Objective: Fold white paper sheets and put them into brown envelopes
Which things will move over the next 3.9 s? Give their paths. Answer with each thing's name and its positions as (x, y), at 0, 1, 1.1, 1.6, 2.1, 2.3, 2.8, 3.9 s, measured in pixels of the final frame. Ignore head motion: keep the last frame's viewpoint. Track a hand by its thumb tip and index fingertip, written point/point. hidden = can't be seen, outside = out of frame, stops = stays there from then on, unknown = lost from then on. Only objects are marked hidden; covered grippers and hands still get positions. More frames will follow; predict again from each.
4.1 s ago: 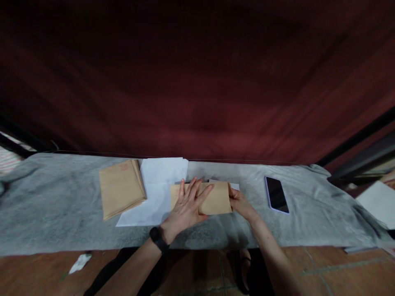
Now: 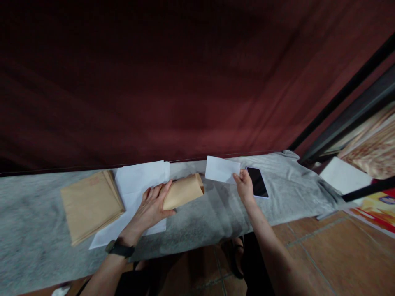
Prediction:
brown envelope: (180, 193) (187, 193) (189, 193) (192, 196) (194, 195) (200, 180) (195, 176) (199, 182)
folded white paper: (222, 170) (215, 184) (214, 185) hidden hidden hidden hidden hidden
left hand: (172, 210)/(171, 181) (179, 210)/(178, 181) (182, 210)/(181, 181) (186, 210)/(186, 182) (187, 209)/(186, 182) (187, 194)/(176, 174) (198, 190)/(197, 188) (194, 192)/(192, 190)
right hand: (232, 175)/(235, 176) (220, 183)/(219, 189) (215, 185)/(215, 192) (211, 193)/(211, 197) unknown

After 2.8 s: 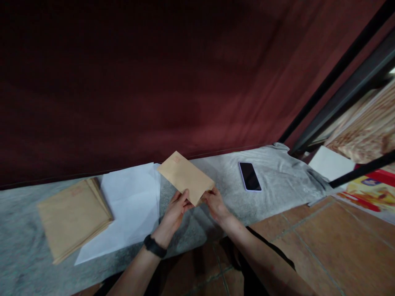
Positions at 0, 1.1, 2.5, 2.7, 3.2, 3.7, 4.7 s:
brown envelope: (186, 177) (191, 182) (185, 190) (185, 190) (182, 190) stops
left hand: (190, 191)/(190, 188) (186, 194)/(184, 191) (193, 178)/(194, 169) (192, 185)/(193, 176) (191, 216)/(190, 201) (194, 231)/(195, 210) (181, 227)/(189, 213)
right hand: (199, 193)/(198, 187) (207, 189)/(206, 186) (193, 201)/(190, 191) (199, 198)/(187, 195) (186, 204)/(180, 197) (184, 190)/(181, 180) (186, 209)/(179, 206)

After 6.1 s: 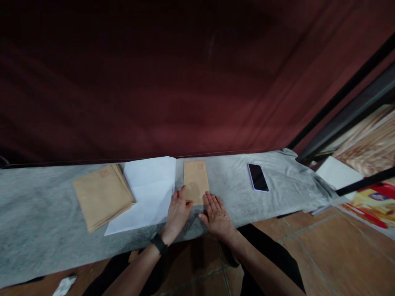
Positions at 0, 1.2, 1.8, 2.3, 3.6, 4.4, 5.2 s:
brown envelope: (196, 183) (197, 182) (197, 180) (198, 184) (198, 182) (206, 177) (205, 180)
right hand: (200, 215)/(203, 197) (214, 188)/(210, 197) (196, 210)/(196, 194) (196, 212)/(197, 194) (212, 196)/(210, 191) (220, 191)/(216, 192) (205, 174)/(207, 166)

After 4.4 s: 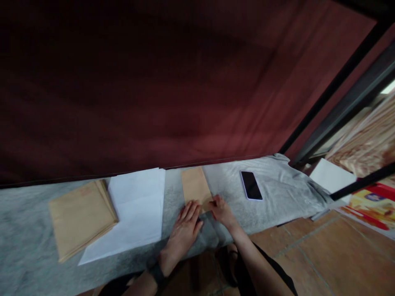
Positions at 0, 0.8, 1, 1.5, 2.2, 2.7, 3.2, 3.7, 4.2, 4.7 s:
brown envelope: (197, 189) (196, 191) (196, 191) (197, 192) (195, 186) (190, 193) (195, 193) stops
left hand: (201, 222)/(202, 206) (196, 226)/(203, 215) (194, 225)/(200, 215) (185, 222)/(195, 213) (189, 214)/(193, 207) (193, 212)/(193, 214) (200, 227)/(199, 207) (191, 222)/(185, 205) (190, 227)/(192, 210) (200, 231)/(201, 213)
right hand: (212, 203)/(208, 204) (197, 186)/(199, 176) (197, 187)/(202, 178) (212, 210)/(208, 202) (206, 203)/(203, 196) (195, 210)/(195, 207) (204, 213)/(202, 209) (205, 209)/(205, 197) (193, 218)/(192, 205) (188, 191)/(188, 182)

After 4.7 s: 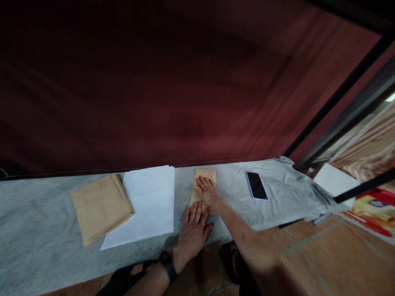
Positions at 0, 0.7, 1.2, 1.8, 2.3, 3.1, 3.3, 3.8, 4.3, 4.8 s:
brown envelope: (203, 189) (204, 189) (204, 190) (232, 173) (234, 182) stops
left hand: (209, 225)/(210, 209) (203, 221)/(202, 206) (193, 210)/(194, 194) (206, 201)/(207, 198) (207, 206)/(208, 205) (203, 210)/(205, 207) (202, 209)/(204, 207) (174, 213)/(167, 200) (173, 217)/(165, 204) (172, 218)/(168, 205)
right hand: (197, 188)/(197, 180) (203, 202)/(202, 192) (203, 221)/(205, 207) (234, 192)/(233, 199) (237, 195)/(240, 200) (225, 203)/(223, 200) (230, 203)/(226, 200) (213, 208)/(206, 205) (184, 199)/(179, 199) (173, 191)/(172, 190)

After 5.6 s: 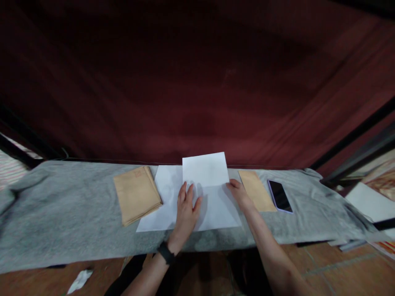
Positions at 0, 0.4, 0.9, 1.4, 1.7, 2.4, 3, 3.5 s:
creased white paper sheet: (209, 188) (234, 200) (234, 202) (229, 198) (223, 197) (221, 197) (223, 196) (240, 170)
left hand: (199, 199)/(195, 185) (200, 204)/(206, 197) (198, 196)/(202, 190) (198, 196)/(201, 187) (203, 198)/(200, 186) (202, 198)/(204, 188) (209, 192)/(205, 185) (208, 187)/(201, 181)
right hand: (226, 185)/(225, 187) (251, 196)/(251, 197) (248, 194)/(248, 196) (243, 191)/(244, 193) (239, 191)/(238, 192) (221, 205)/(221, 193) (218, 235)/(215, 203) (260, 186)/(253, 182)

